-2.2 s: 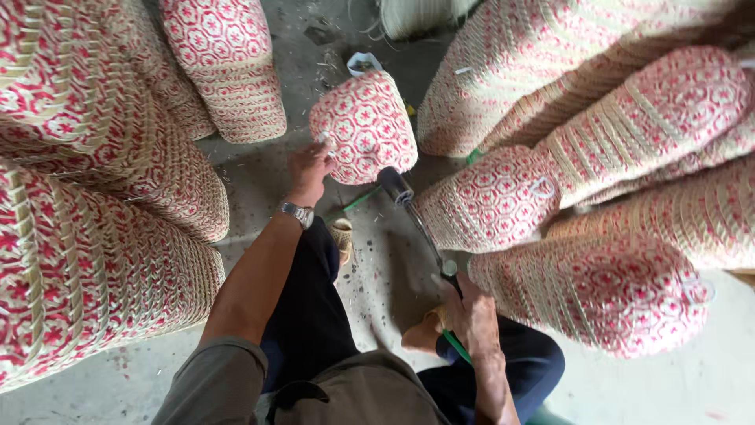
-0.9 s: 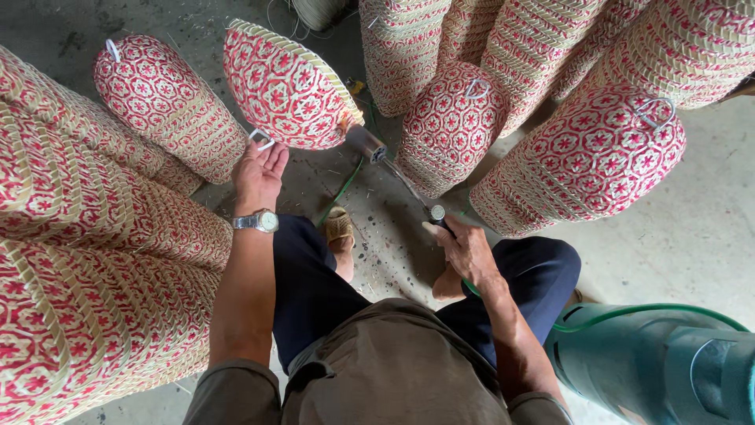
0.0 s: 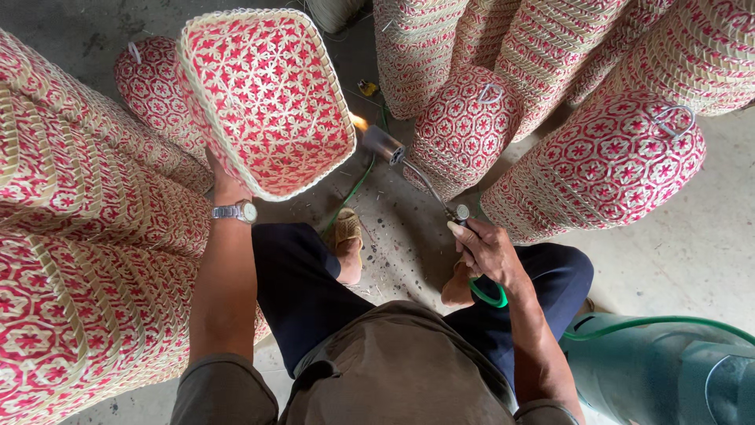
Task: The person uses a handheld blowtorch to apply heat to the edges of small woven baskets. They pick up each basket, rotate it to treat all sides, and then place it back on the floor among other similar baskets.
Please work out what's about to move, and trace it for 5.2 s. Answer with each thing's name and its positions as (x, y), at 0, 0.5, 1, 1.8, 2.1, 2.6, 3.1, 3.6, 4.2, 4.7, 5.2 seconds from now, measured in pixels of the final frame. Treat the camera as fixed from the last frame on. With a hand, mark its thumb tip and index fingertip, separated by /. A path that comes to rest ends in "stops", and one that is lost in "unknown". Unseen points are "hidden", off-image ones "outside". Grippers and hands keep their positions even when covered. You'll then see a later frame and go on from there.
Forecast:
small red and cream woven basket: (267, 103) (288, 135) (295, 147) (285, 141) (294, 151) (293, 164) (283, 124) (269, 114) (270, 122) (286, 149) (317, 155)
metal blowtorch with green hose: (425, 181) (424, 165) (432, 143) (416, 144) (416, 139) (430, 141) (420, 169) (404, 185) (400, 185) (406, 138) (396, 153)
left hand: (219, 126)/(237, 110) (224, 124)/(250, 112) (226, 119)/(238, 119) (219, 126)/(232, 136) (230, 133)/(236, 148) (229, 130)/(238, 138) (218, 148)/(248, 131) (207, 141)/(224, 142) (210, 150)/(222, 153) (227, 144)/(240, 153) (261, 154)/(275, 153)
right hand: (453, 227)/(462, 249) (455, 209)/(459, 231) (463, 188)/(465, 214) (454, 195)/(455, 206) (450, 184)/(456, 202) (465, 182)/(470, 201) (458, 201)/(473, 219) (447, 219)/(460, 234) (446, 217)/(454, 233) (450, 181)/(458, 201) (429, 190)/(437, 196)

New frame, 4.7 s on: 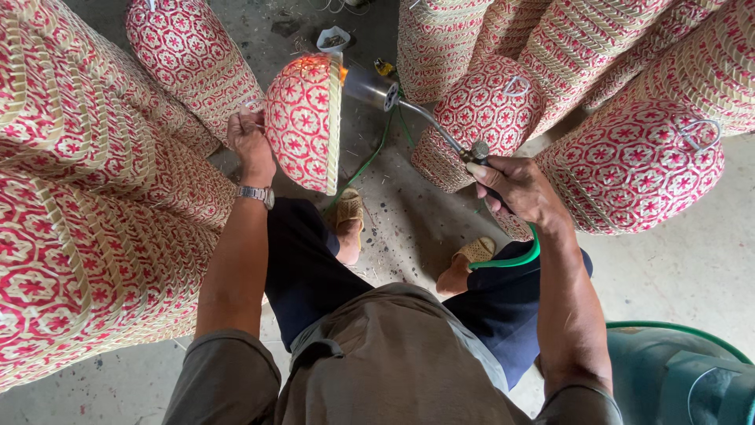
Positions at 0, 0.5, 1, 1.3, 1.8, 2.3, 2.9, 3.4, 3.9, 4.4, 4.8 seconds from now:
small red and cream woven basket: (303, 122) (333, 132) (343, 134) (369, 147) (395, 193) (373, 155) (369, 150) (361, 154) (357, 153) (327, 135) (323, 126)
metal blowtorch with green hose: (434, 123) (421, 137) (452, 114) (465, 98) (444, 90) (395, 180) (383, 168) (393, 162) (387, 154) (400, 154) (383, 177)
left hand: (244, 109)/(257, 120) (276, 125)/(290, 125) (318, 145)/(340, 139) (342, 163)/(366, 156) (334, 179)/(345, 176) (336, 192)/(340, 183) (341, 190)/(348, 187) (343, 195)/(343, 185) (344, 196)/(341, 191) (330, 190)/(312, 178) (324, 185)/(308, 169)
right hand: (474, 171)/(478, 193) (450, 179)/(457, 185) (448, 173)/(456, 191) (439, 160)/(448, 175) (450, 151)/(470, 159) (425, 210)/(431, 200) (405, 197)/(409, 187) (409, 200)/(420, 193) (405, 198)/(415, 192) (414, 198)/(425, 192) (402, 203)/(416, 199)

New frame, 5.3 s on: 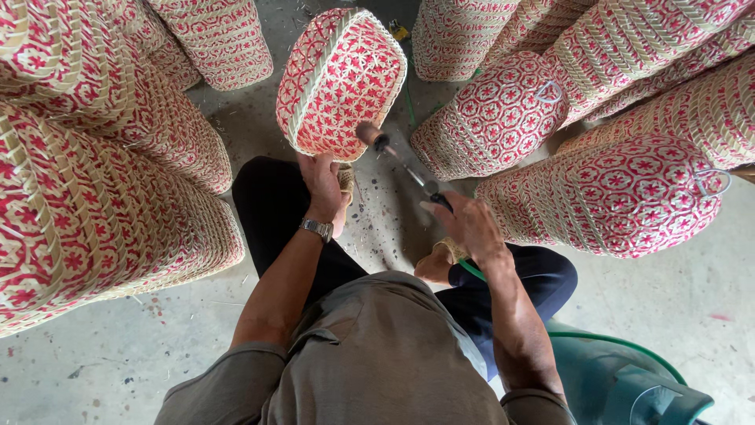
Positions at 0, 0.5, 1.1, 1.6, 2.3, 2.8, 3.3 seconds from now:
small red and cream woven basket: (341, 85) (367, 107) (370, 124) (353, 96) (354, 82) (336, 65) (341, 81)
metal blowtorch with green hose: (407, 169) (400, 150) (437, 136) (472, 168) (470, 168) (440, 160) (447, 135)
left hand: (329, 151)/(310, 128) (330, 157)/(338, 154) (331, 153)/(332, 155) (302, 69)/(302, 55) (331, 48)/(336, 20) (339, 74)/(332, 45) (302, 81)/(303, 75)
right hand: (430, 203)/(441, 197) (416, 191)/(423, 183) (450, 191)/(458, 181) (493, 221)/(496, 243) (486, 215)/(485, 238) (461, 206)/(464, 218) (470, 186)/(469, 191)

